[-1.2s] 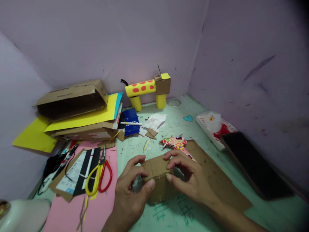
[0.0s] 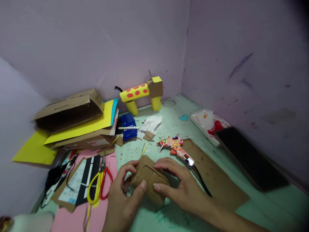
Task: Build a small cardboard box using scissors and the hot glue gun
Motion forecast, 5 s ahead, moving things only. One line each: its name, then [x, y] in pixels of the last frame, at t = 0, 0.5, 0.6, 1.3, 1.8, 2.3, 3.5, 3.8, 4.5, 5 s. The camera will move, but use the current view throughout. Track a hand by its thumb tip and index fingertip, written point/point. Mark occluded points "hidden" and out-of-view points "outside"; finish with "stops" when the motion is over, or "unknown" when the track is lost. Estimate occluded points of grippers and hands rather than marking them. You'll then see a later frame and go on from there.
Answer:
small brown cardboard box: [150, 180] [150, 169] [150, 170] [150, 170] [149, 171] [147, 171] [150, 180] [151, 181] [136, 177] [132, 172]
colorful patterned hot glue gun: [175, 146] [175, 146] [175, 146] [175, 146] [175, 146] [175, 146] [175, 146] [175, 146] [175, 146] [176, 136]
left hand: [142, 179]/[135, 175] [136, 166]/[134, 160] [132, 169]/[128, 155] [143, 202]/[130, 155] [145, 195]/[137, 158] [150, 191]/[135, 153] [147, 177]/[137, 158] [149, 178]/[136, 158] [124, 173]/[127, 155] [115, 168]/[118, 162]
right hand: [155, 187]/[153, 169] [156, 202]/[157, 151] [160, 191]/[159, 150] [157, 187]/[156, 149] [157, 191]/[151, 152] [158, 191]/[154, 146] [164, 172]/[150, 152] [164, 173]/[151, 151] [173, 148]/[167, 136] [176, 150]/[176, 145]

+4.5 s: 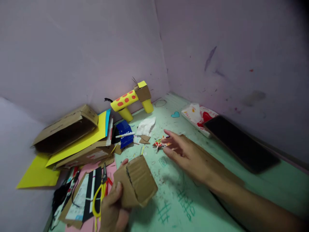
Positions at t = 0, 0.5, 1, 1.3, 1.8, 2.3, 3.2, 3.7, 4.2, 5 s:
small brown cardboard box: [136, 182] [131, 178] [131, 178] [133, 180] [134, 180] [134, 180] [133, 180] [134, 181] [134, 180] [144, 175]
colorful patterned hot glue gun: [163, 142] [168, 135] [162, 157] [160, 169] [161, 169] [160, 168] [161, 170] [160, 169] [167, 136] [170, 139]
left hand: [121, 181]/[124, 163] [113, 178]/[115, 171] [119, 177]/[118, 168] [121, 177]/[122, 162] [122, 177]/[121, 161] [123, 178]/[122, 161] [123, 177]/[121, 161] [124, 179]/[123, 162] [122, 175]/[124, 162] [141, 183]/[126, 162]
right hand: [161, 149]/[157, 137] [169, 149]/[170, 144] [163, 171]/[166, 179] [163, 180]/[162, 183] [164, 181]/[161, 187] [164, 181]/[160, 186] [163, 181]/[158, 185] [163, 179]/[160, 186] [166, 145]/[169, 149] [155, 197]/[154, 168]

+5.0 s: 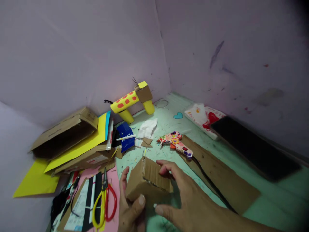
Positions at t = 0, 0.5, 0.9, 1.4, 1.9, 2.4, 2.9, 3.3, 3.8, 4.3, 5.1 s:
small brown cardboard box: [148, 183] [159, 187] [159, 191] [160, 192] [162, 194] [162, 194] [162, 194] [162, 195] [154, 202] [155, 193] [151, 177]
left hand: [144, 194]/[128, 168] [153, 207]/[143, 188] [155, 207]/[149, 194] [154, 208]/[151, 199] [157, 208]/[153, 198] [156, 211]/[154, 198] [155, 209]/[154, 202] [155, 210]/[154, 202] [132, 197]/[135, 182] [137, 180]/[141, 172] [138, 175]/[143, 167]
right hand: [161, 210]/[159, 176] [174, 204]/[161, 188] [173, 208]/[160, 194] [171, 207]/[159, 197] [174, 211]/[162, 195] [174, 211]/[163, 195] [173, 211]/[164, 197] [172, 211]/[163, 197] [167, 215]/[155, 166] [165, 181]/[156, 165] [162, 202]/[162, 155]

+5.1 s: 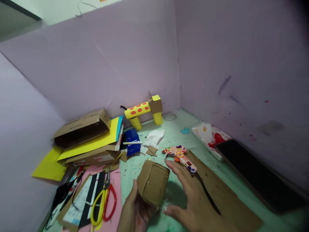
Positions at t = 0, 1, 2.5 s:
small brown cardboard box: [153, 184] [158, 185] [158, 192]
left hand: [141, 179]/[146, 173] [147, 188]/[132, 175] [162, 219]/[145, 187]
right hand: [163, 206]/[168, 163] [164, 202]/[168, 163] [168, 214]/[167, 181]

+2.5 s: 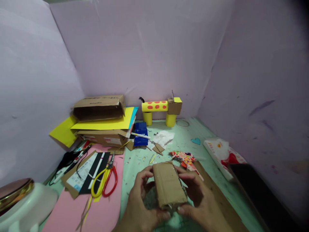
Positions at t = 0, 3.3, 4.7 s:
small brown cardboard box: [169, 186] [168, 181] [163, 188]
left hand: [171, 211]/[155, 177] [139, 168]/[145, 166] [155, 190]/[145, 162]
right hand: [177, 210]/[178, 180] [185, 187]/[175, 165] [172, 189]/[172, 167]

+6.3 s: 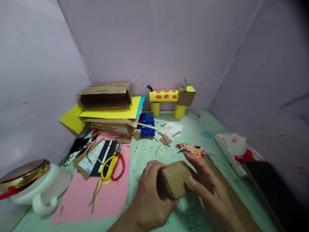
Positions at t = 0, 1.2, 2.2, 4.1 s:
small brown cardboard box: [176, 180] [176, 181] [172, 185] [162, 157]
left hand: [175, 198]/[167, 170] [183, 198]/[177, 168] [157, 203]/[170, 155] [159, 174]/[143, 149]
right hand: [190, 178]/[188, 160] [189, 180]/[187, 177] [181, 204]/[176, 163] [187, 185]/[182, 194]

